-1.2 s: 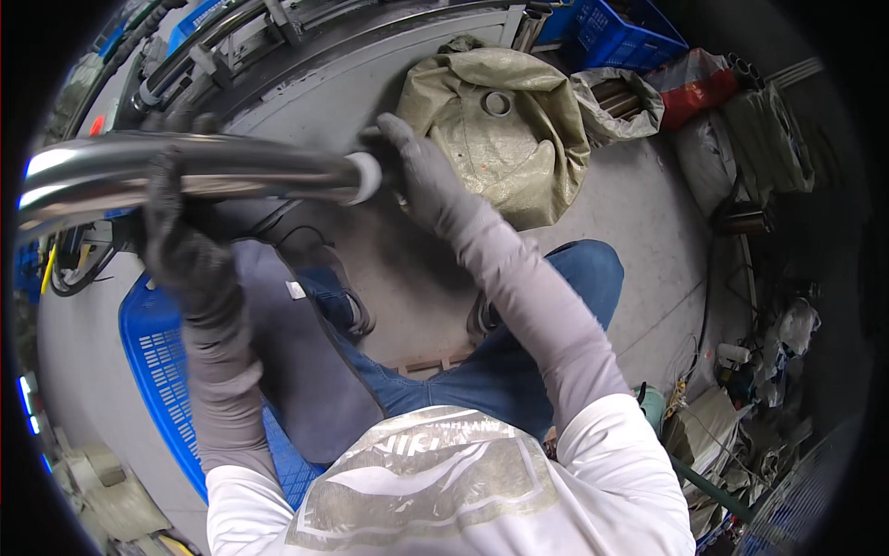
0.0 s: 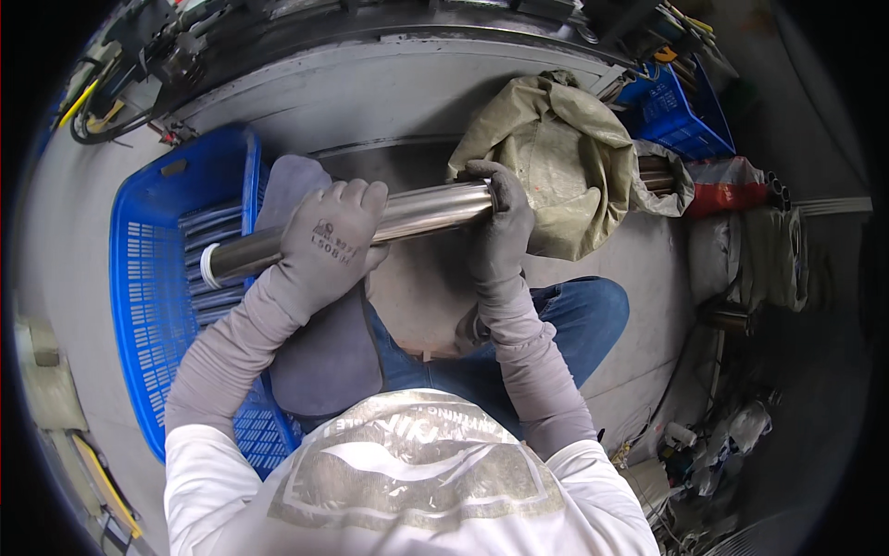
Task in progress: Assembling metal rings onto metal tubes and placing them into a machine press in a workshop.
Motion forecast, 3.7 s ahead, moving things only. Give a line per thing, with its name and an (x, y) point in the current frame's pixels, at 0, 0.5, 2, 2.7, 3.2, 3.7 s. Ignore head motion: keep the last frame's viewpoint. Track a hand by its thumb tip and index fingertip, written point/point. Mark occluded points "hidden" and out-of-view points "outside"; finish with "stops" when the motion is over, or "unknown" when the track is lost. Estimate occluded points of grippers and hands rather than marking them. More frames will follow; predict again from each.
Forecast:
shiny steel tube: (354, 222) (370, 219) outside outside outside hidden
silver metal ring: (493, 196) (527, 206) hidden outside outside hidden
left hand: (369, 247)/(376, 192) (363, 252)/(367, 198) outside outside outside (417, 243)/(341, 7)
right hand: (492, 178)/(477, 164) (521, 173)/(530, 151) (620, 168)/(618, 168) (614, 164)/(610, 163) (603, 158)/(602, 155) (617, 168)/(612, 160)

